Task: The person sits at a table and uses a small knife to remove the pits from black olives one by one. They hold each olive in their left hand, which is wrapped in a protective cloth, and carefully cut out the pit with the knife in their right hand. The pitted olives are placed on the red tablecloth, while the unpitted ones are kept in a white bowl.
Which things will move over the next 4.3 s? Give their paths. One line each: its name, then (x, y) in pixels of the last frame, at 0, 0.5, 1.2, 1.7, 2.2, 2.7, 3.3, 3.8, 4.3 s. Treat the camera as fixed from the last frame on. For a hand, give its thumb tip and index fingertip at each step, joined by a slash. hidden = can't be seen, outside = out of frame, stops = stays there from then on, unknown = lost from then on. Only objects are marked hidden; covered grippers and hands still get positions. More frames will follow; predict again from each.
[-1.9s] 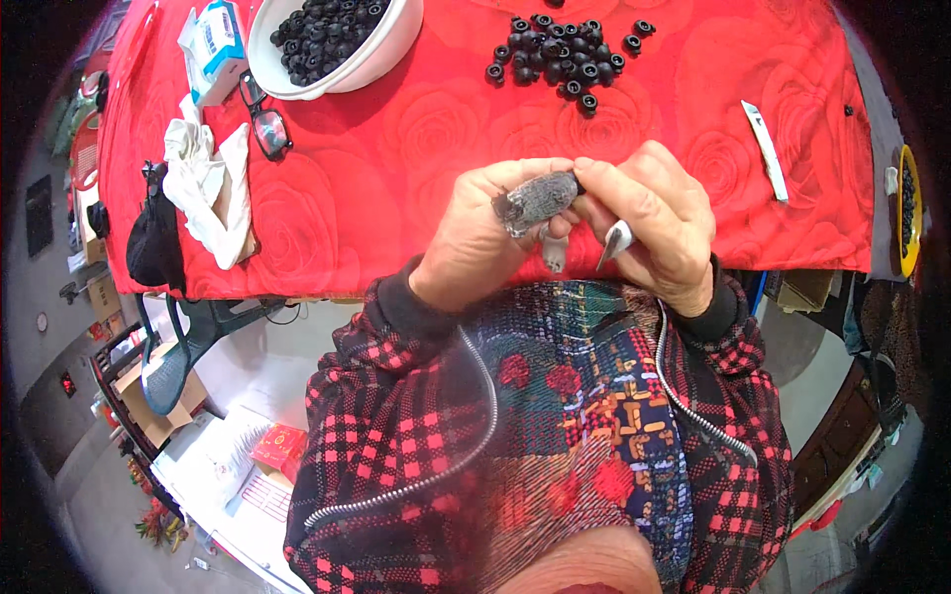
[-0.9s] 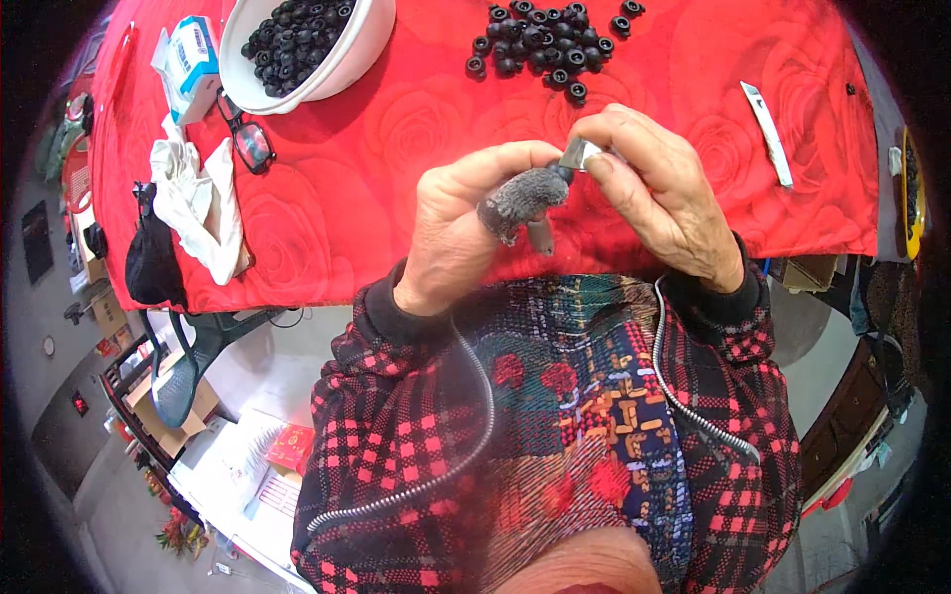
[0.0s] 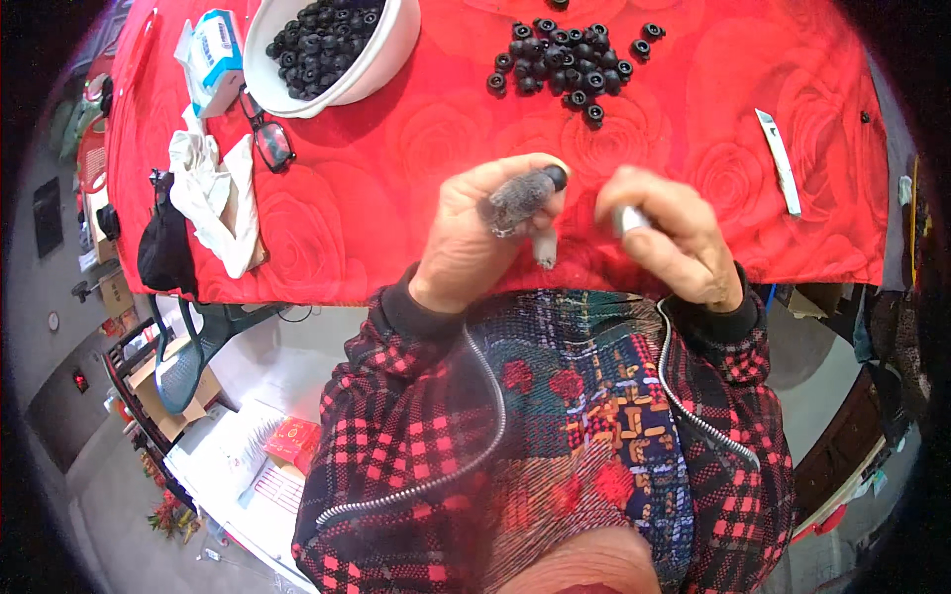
small knife with white-wrapped handle: (627, 221) (606, 252) (670, 178) (658, 179) (668, 176) (650, 234) (638, 314) (655, 258) (616, 220)
black olive-like ball: (554, 177) (568, 200) hidden hidden hidden hidden hidden hidden hidden
black olive-like ball: (593, 114) (593, 114) (593, 114) (593, 114) (593, 166) (591, 225) (593, 262) (584, 253) (592, 254)
left hand: (525, 178)/(557, 163) (542, 194)/(571, 193) (298, 58)/(271, 39) (605, 117)/(586, 100) (613, 118)/(609, 102) (564, 211)/(589, 214) (575, 284)/(594, 252) (562, 258)/(588, 225) (559, 253)/(594, 224)
right hand: (611, 247)/(601, 216) (576, 224)/(578, 191) (647, 150)/(664, 148) (638, 159)/(654, 153) (639, 155)/(658, 149) (590, 234)/(590, 195) (590, 262)/(600, 237) (624, 278)/(633, 225) (619, 233)/(613, 212)

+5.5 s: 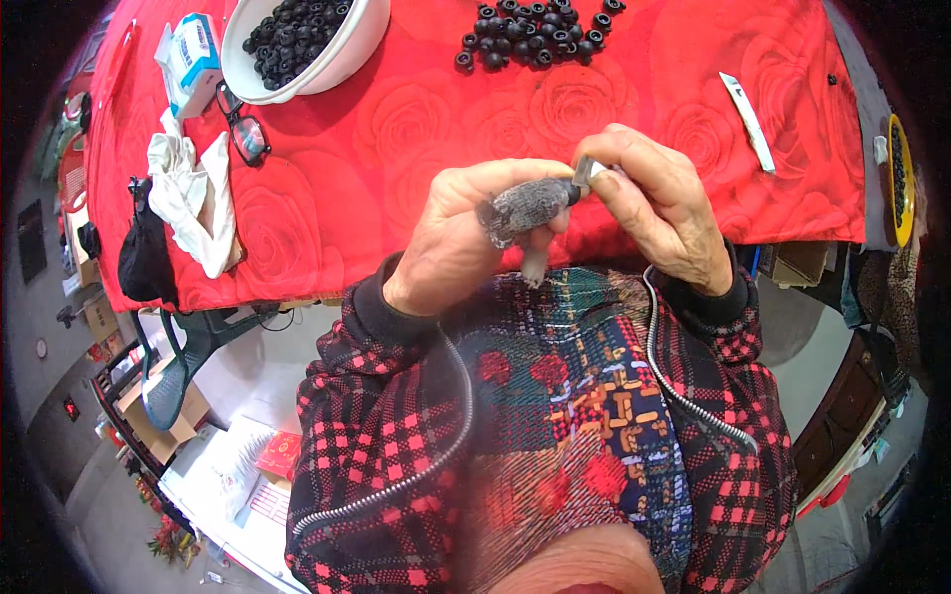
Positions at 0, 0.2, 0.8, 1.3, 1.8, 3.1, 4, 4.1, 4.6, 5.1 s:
small knife with white-wrapped handle: (589, 170) (589, 169) (582, 159) (578, 164) (580, 162) (582, 147) (600, 177) (601, 185) (609, 213) (631, 221)
black olive-like ball: (571, 192) (571, 189) (565, 177) (562, 181) (549, 159) hidden hidden hidden hidden hidden
black olive-like ball: (464, 61) (464, 61) (464, 61) (464, 61) (464, 61) (466, 61) (554, 176) (552, 186) (561, 196) (564, 199)
left hand: (535, 192)/(570, 178) (534, 188)/(569, 171) (536, 183)/(561, 163) (528, 171)/(552, 160) (523, 161)/(550, 155) (456, 64)/(453, 45) (512, 168)/(551, 156) (521, 194)/(558, 169) (547, 206)/(564, 185) (552, 211)/(572, 189)

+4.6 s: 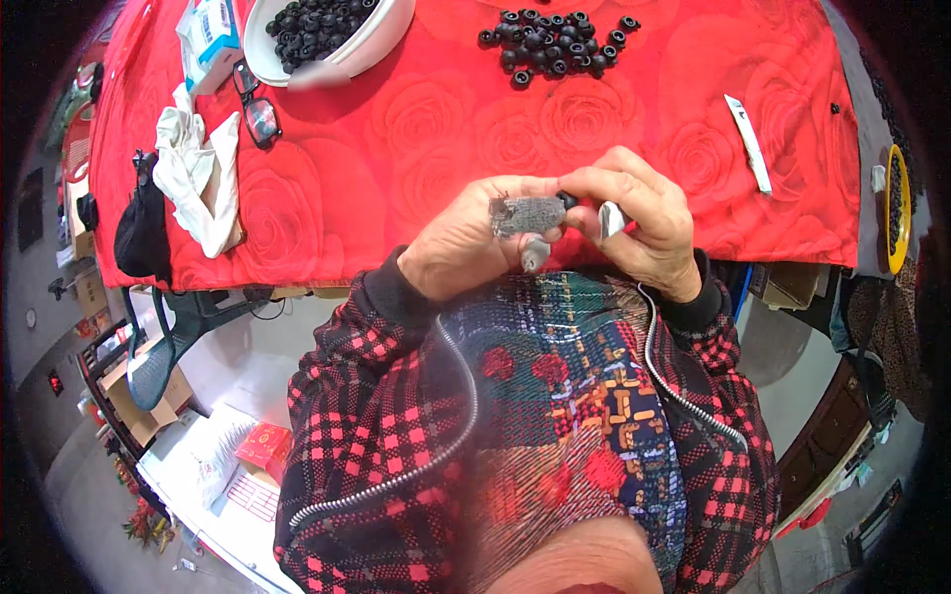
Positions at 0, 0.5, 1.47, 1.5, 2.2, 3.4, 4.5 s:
small knife with white-wrapped handle: (611, 220) (632, 228) (587, 182) (587, 183) (586, 182) (582, 180) (585, 218)
left hand: (551, 210)/(569, 191) (557, 213)/(577, 194) (550, 208)/(574, 188) (550, 208)/(573, 188) (553, 205)/(573, 188) (542, 199)/(567, 182) (540, 195)/(557, 166)
right hand: (579, 227)/(569, 183) (586, 224)/(591, 186) (595, 187)/(587, 170) (594, 187)/(587, 170) (592, 187)/(584, 173) (586, 186)/(579, 173) (562, 242)/(561, 172)

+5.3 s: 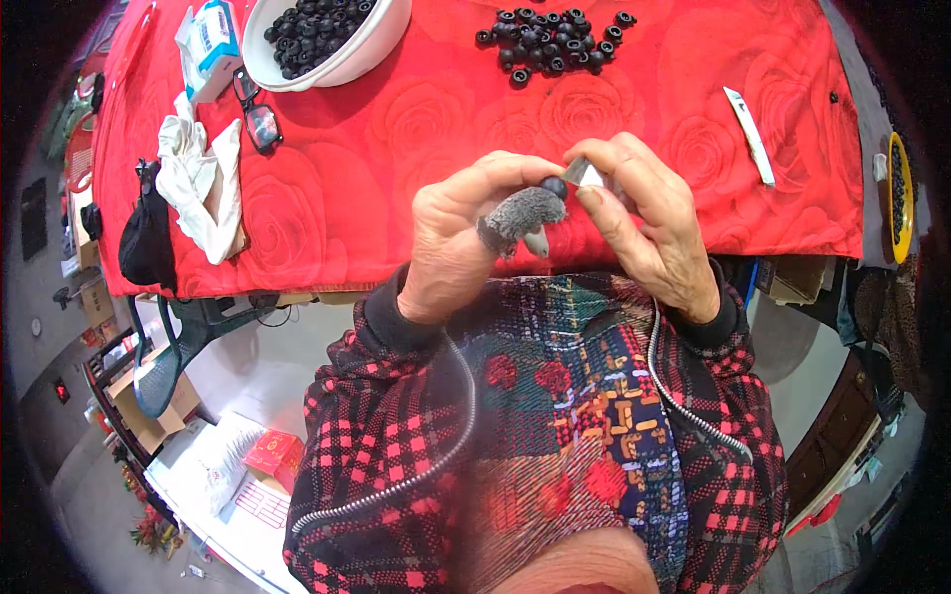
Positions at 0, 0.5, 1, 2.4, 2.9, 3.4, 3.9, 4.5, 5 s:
small knife with white-wrapped handle: (584, 174) (576, 175) (613, 204) (600, 264) (593, 203) (564, 183) (565, 187) (566, 167) (557, 171)
black olive-like ball: (553, 187) (553, 185) (527, 165) (546, 211) (541, 205) (545, 203) (549, 206) (544, 188) (546, 191)
left hand: (536, 203)/(554, 171) (533, 201)/(554, 171) (513, 180)/(526, 152) (518, 207)/(545, 198) (522, 209)/(543, 193) (519, 206)/(546, 187) (520, 201)/(549, 188) (515, 192)/(544, 172) (520, 194)/(549, 176)
right hand: (584, 193)/(580, 159) (580, 196)/(575, 160) (599, 225)/(588, 191) (554, 235)/(546, 190) (580, 228)/(573, 175) (575, 190)/(566, 172) (575, 197)/(566, 183) (573, 171)/(568, 161) (564, 174)/(563, 166)

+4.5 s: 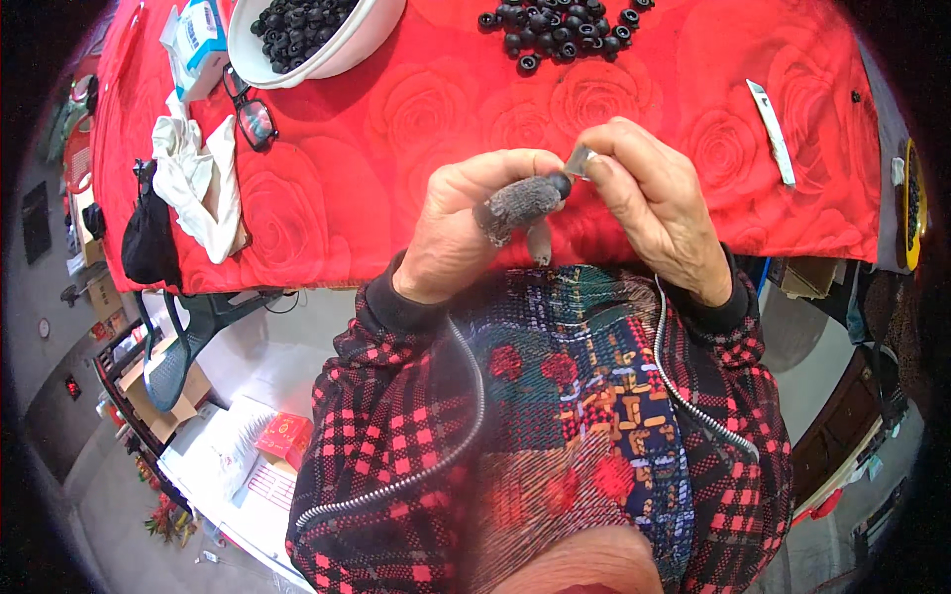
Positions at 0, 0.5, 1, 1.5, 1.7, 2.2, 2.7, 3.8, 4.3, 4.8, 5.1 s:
small knife with white-wrapped handle: (582, 162) (572, 166) (564, 252) (584, 232) (613, 216) (607, 163) (609, 166) (643, 260) (638, 197) (594, 179) (592, 178)
black olive-like ball: (559, 184) (561, 188) (525, 157) (553, 181) (496, 140) hidden hidden hidden hidden hidden hidden
black olive-like ball: (528, 64) (528, 64) (528, 64) (528, 64) (528, 64) (528, 64) (541, 77) (574, 206) (574, 203) (582, 199) (580, 198)
left hand: (528, 189)/(559, 167) (534, 191)/(564, 171) (509, 167)/(542, 160) (537, 184)/(564, 177) (457, 144)/(479, 117) (405, 47)/(392, 21) (547, 81)/(541, 75) (562, 209)/(583, 195) (543, 210)/(575, 186) (549, 203)/(577, 180) (548, 198)/(576, 180)
right hand: (591, 167)/(585, 156) (581, 171)/(579, 160) (575, 247)/(569, 233) (576, 209)/(564, 170) (580, 186)/(591, 170) (589, 151)/(601, 140) (589, 156)/(600, 139) (576, 227)/(570, 187) (618, 221)/(613, 172) (604, 185)/(595, 169) (601, 184)/(595, 168)

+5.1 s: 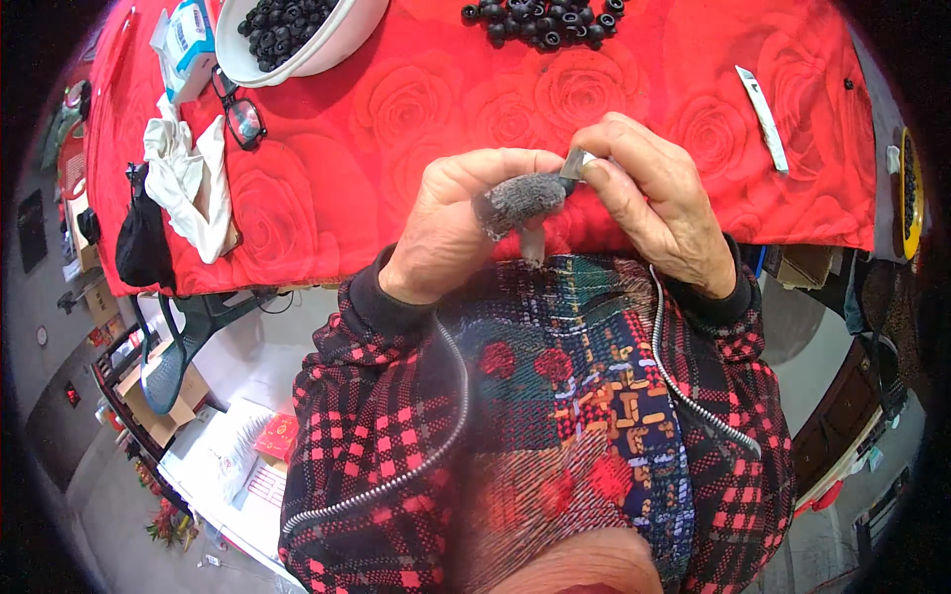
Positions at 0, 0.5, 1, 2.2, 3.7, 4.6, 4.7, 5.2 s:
small knife with white-wrapped handle: (578, 165) (576, 164) (548, 262) (596, 167) (597, 235) (603, 150) (600, 150) (613, 169)
black olive-like ball: (566, 184) (564, 183) (533, 149) (547, 173) (548, 174) hidden hidden hidden
black olive-like ball: hidden hidden hidden hidden hidden (482, 38) (489, 33) (521, 148)
left hand: (533, 185)/(562, 167) (527, 176)/(565, 164) (500, 153)/(544, 151) (501, 175)/(551, 156) (527, 171)/(555, 176) (510, 47)/(497, 25) (515, 44)/(503, 20) (495, 148)/(520, 128)
right hand: (587, 170)/(581, 155) (582, 170)/(577, 158) (564, 251)/(559, 236) (599, 181)/(586, 142) (552, 193)/(563, 164) (575, 134)/(592, 125) (575, 134)/(590, 124) (563, 169)/(556, 124)

